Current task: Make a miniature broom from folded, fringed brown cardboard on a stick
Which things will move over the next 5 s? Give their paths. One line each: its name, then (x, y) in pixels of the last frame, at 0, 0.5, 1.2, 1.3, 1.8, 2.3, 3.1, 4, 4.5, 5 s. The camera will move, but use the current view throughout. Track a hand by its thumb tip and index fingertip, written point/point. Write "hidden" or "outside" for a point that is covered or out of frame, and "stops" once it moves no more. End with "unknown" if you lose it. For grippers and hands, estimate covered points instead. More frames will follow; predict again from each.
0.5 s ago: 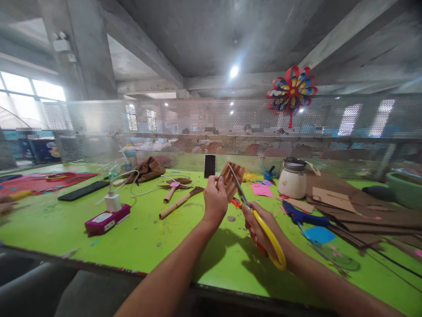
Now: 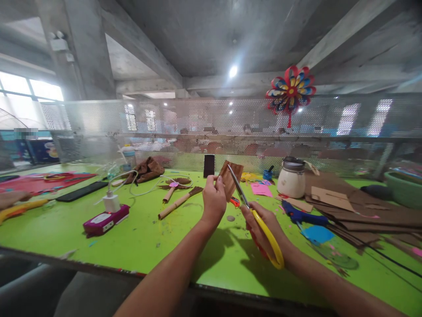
small folded brown cardboard piece: (230, 178) (240, 184) (242, 184) (242, 184) (243, 185) (242, 185) (237, 183) stops
left hand: (221, 178)/(222, 183) (230, 182)/(231, 189) (235, 183)/(236, 190) (236, 183)/(236, 190) (236, 183)/(237, 191) (235, 183)/(234, 191) (229, 181)/(230, 188) stops
right hand: (241, 209)/(244, 218) (247, 202)/(247, 213) (249, 201)/(248, 211) (249, 201)/(247, 211) (250, 201)/(249, 212) (248, 202)/(249, 211) (244, 206)/(243, 211) (244, 206)/(244, 213) (244, 206)/(246, 216) (245, 206)/(248, 217)

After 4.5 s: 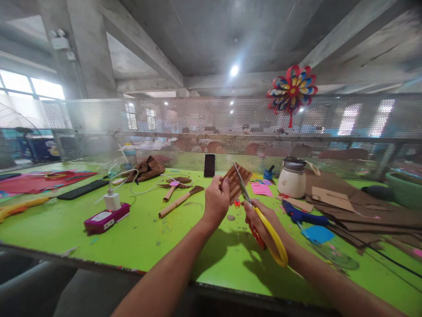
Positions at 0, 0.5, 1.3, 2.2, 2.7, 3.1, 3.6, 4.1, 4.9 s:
yellow and red handled scissors: (256, 218) (256, 219) (255, 220) (255, 220) (256, 218) (256, 218) (258, 214) (265, 209) (290, 213)
small folded brown cardboard piece: (236, 181) (235, 181) (236, 182) (237, 182) (242, 184) (242, 183) (237, 183) (241, 193) (246, 204)
left hand: (227, 179)/(228, 185) (227, 179)/(228, 187) (227, 179)/(228, 187) (231, 180)/(231, 188) (236, 183)/(237, 191) (236, 184)/(237, 190) (235, 183)/(237, 190) (241, 188)/(240, 191) (250, 195)/(250, 196)
right hand: (245, 205)/(247, 216) (245, 205)/(248, 217) (244, 205)/(245, 215) (243, 207)/(245, 216) (246, 205)/(246, 214) (247, 204)/(246, 213) (248, 201)/(251, 212) (265, 208)/(266, 203) (257, 197)/(256, 201)

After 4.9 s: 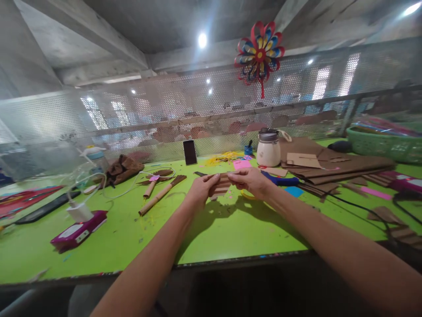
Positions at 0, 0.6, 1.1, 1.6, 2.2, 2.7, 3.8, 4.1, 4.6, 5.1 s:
small folded brown cardboard piece: (220, 185) (223, 183) (223, 183) (225, 183) (225, 187) (225, 189) (227, 188) (228, 188) (231, 188) (228, 184)
left hand: (222, 176)/(224, 177) (224, 180)/(226, 180) (220, 175)/(228, 178) (222, 180)/(222, 179) (223, 181)/(225, 190) (226, 183)/(228, 189) (233, 190)/(238, 192) (233, 188)/(231, 198) (235, 188)/(233, 197) (229, 184)/(226, 196)
right hand: (229, 177)/(230, 180) (226, 184)/(222, 180) (229, 181)/(227, 179) (231, 179)/(229, 177) (226, 185)/(228, 186) (225, 183)/(231, 187) (226, 181)/(231, 187) (228, 183)/(227, 182) (229, 176)/(235, 181) (238, 161)/(238, 172)

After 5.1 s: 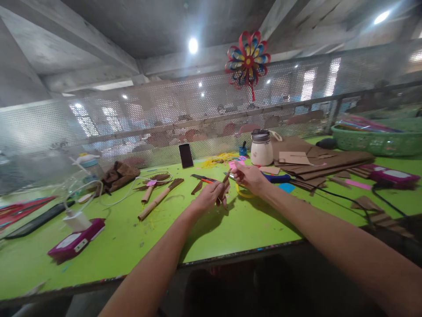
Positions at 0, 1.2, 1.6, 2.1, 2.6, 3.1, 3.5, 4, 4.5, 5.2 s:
small folded brown cardboard piece: (225, 184) (221, 181) (224, 180) (225, 179) (226, 179) (226, 179) (227, 180) (225, 181) (227, 183) (227, 172)
left hand: (226, 185)/(224, 196) (223, 183)/(226, 188) (224, 187)/(227, 192) (229, 187)/(231, 190) (227, 191)/(233, 190) (223, 189)/(227, 190) (227, 184)/(226, 188) (228, 185)/(223, 191) (230, 189)/(224, 195) (229, 184)/(226, 188)
right hand: (233, 162)/(234, 172) (222, 181)/(229, 188) (220, 187)/(228, 194) (220, 183)/(229, 192) (222, 181)/(224, 191) (219, 183)/(231, 192) (221, 181)/(224, 183) (224, 176)/(228, 180) (237, 161)/(242, 165) (223, 178)/(227, 182)

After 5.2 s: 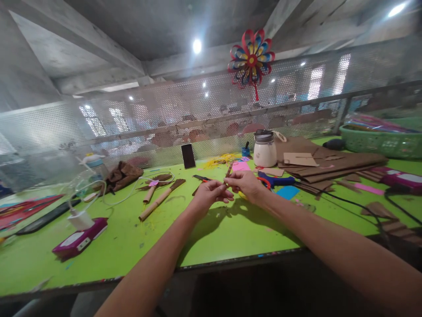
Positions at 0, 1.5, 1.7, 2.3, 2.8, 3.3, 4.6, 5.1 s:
small folded brown cardboard piece: (228, 174) (221, 184) (227, 179) (227, 184) (221, 174) (225, 177) (219, 178) (186, 170)
left hand: (230, 187)/(227, 190) (221, 191)/(221, 194) (224, 189)/(223, 192) (223, 192)/(224, 196) (218, 187)/(218, 192) (224, 190)/(225, 196) (226, 187)/(225, 191) (195, 174)/(197, 177)
right hand: (224, 180)/(228, 184) (220, 189)/(222, 192) (222, 186)/(222, 189) (221, 188)/(223, 194) (222, 186)/(220, 182) (224, 179)/(226, 183) (226, 173)/(228, 186) (223, 190)/(229, 198)

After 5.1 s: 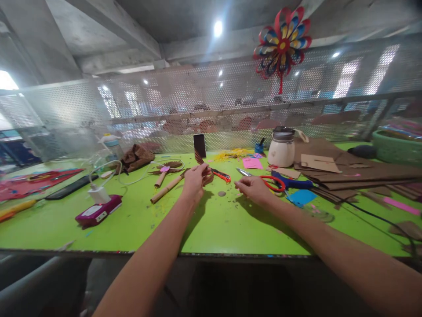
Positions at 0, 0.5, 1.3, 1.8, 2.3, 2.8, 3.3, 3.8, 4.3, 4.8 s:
small folded brown cardboard piece: (199, 159) (200, 161) (234, 188) (228, 192) (228, 186) hidden hidden hidden hidden hidden
miniature broom with fringed cardboard head: (171, 186) (171, 186) (174, 178) (173, 177) (188, 151) (241, 163) (243, 156) (244, 168) (241, 161) (241, 163)
left hand: (207, 164)/(209, 167) (209, 167)/(208, 170) (178, 173)/(173, 180) (171, 180)/(167, 186) (190, 161)/(186, 162) (234, 177)/(231, 174) (244, 170)/(240, 173) (241, 172)/(249, 177) (240, 176)/(240, 172) (240, 174)/(243, 177)
right hand: (235, 184)/(240, 193) (230, 171)/(235, 177) (230, 191)/(236, 197) (232, 194)/(230, 194) (236, 180)/(232, 184) (232, 166)/(232, 175) (239, 160)/(243, 170) (245, 163)/(246, 171) (248, 156)/(243, 166) (241, 167)/(239, 170)

